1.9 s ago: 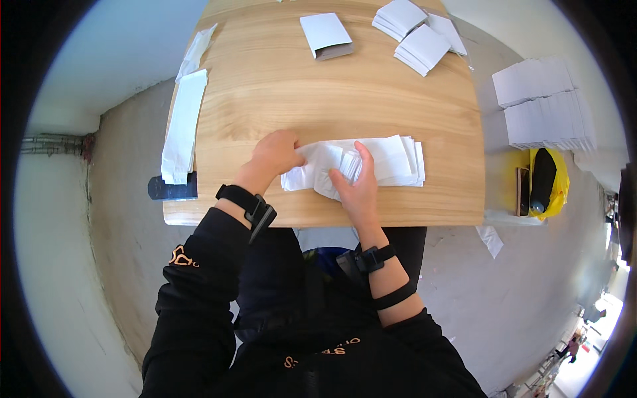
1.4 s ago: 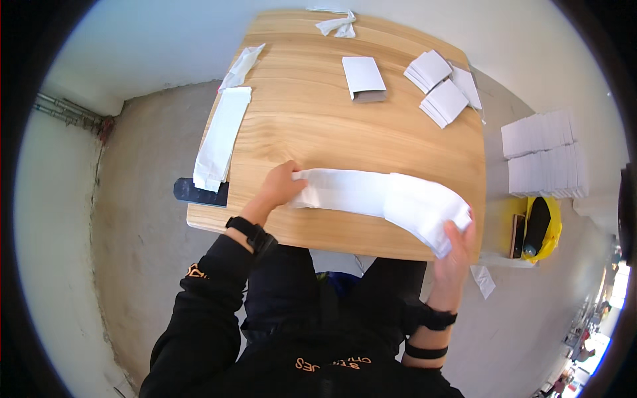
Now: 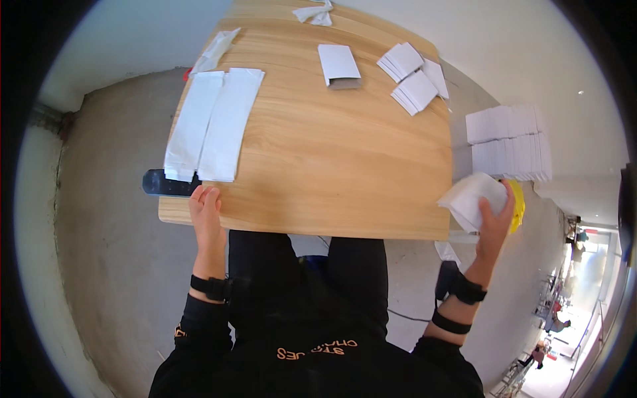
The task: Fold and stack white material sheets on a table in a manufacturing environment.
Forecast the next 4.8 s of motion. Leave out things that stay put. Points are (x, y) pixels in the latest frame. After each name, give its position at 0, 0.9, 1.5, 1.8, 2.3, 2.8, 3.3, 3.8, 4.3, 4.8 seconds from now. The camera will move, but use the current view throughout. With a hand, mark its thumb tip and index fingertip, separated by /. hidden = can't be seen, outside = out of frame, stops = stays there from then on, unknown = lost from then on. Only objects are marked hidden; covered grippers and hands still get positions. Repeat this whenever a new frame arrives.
thick stack of long white sheets: (474, 199) (376, 190) (367, 191) (366, 192) (364, 188) stops
left hand: (214, 188)/(204, 185) (348, 204)/(338, 190) (326, 192)/(320, 190) (323, 191)/(319, 196) (316, 183)/(311, 178) (348, 208)/(336, 188) (342, 204)/(331, 188) (319, 193)/(317, 191) (336, 199)/(330, 185) (326, 199)/(322, 198)
right hand: (481, 199)/(500, 181) (363, 189)/(374, 169) (357, 195)/(354, 180) (360, 195)/(362, 176) (360, 191)/(368, 171) (351, 192)/(362, 170) (357, 191)/(363, 169) (355, 190)/(358, 171) (351, 189)/(354, 175) (350, 189)/(352, 176)

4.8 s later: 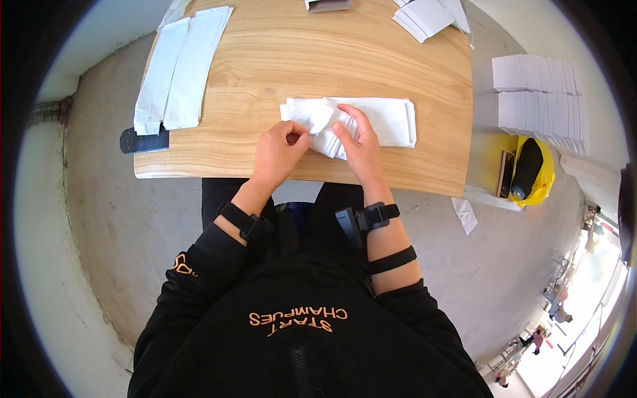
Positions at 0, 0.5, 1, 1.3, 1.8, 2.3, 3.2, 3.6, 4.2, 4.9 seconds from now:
left hand: (306, 137)/(303, 136) (299, 124)/(297, 130) (308, 127)/(302, 129) (321, 133)/(299, 129) (291, 124)/(282, 121) (315, 136)/(301, 118) (327, 148)/(320, 126) (327, 148)/(315, 132) (324, 148)/(309, 145) (307, 137)/(303, 136)
right hand: (334, 124)/(340, 108) (334, 124)/(338, 109) (335, 125)/(339, 108) (333, 126)/(337, 112) (330, 126)/(337, 113) (335, 127)/(337, 112) (343, 136)/(338, 111) (334, 132)/(337, 110) (327, 128)/(332, 126) (329, 128)/(333, 130)

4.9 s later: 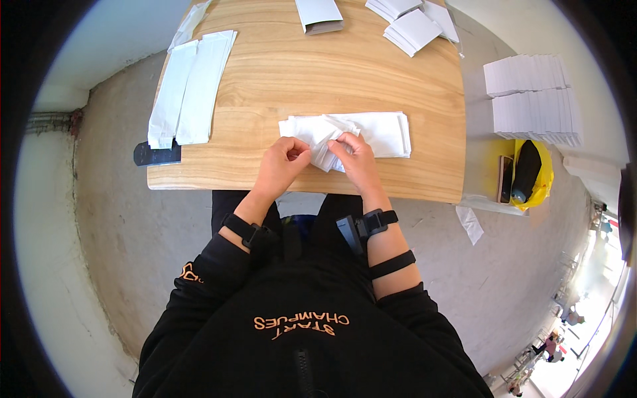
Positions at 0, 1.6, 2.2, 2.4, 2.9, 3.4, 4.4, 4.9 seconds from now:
left hand: (308, 152)/(305, 151) (309, 153)/(299, 142) (298, 152)/(296, 152) (284, 150)/(282, 149) (317, 158)/(309, 154) (306, 153)/(302, 155) (298, 147)/(289, 138) (323, 147)/(297, 128)
right hand: (328, 143)/(332, 145) (330, 145)/(331, 146) (329, 147)/(325, 143) (332, 147)/(326, 140) (332, 147)/(330, 131) stops

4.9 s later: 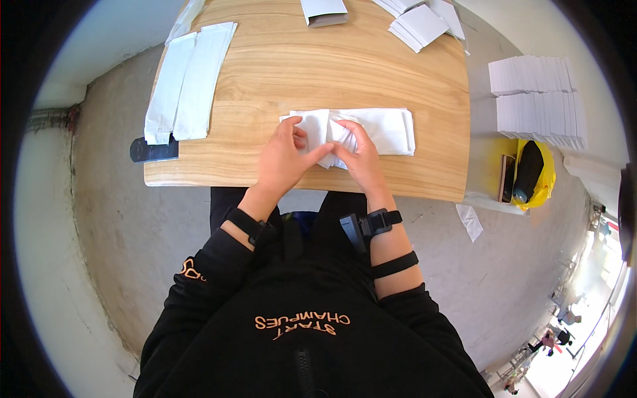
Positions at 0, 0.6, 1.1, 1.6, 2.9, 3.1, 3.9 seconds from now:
left hand: (326, 143)/(299, 123) (294, 138)/(290, 138) (295, 135)/(293, 143) (289, 137)/(280, 129) (306, 146)/(306, 146) (292, 142)/(294, 142) (323, 158)/(315, 144)

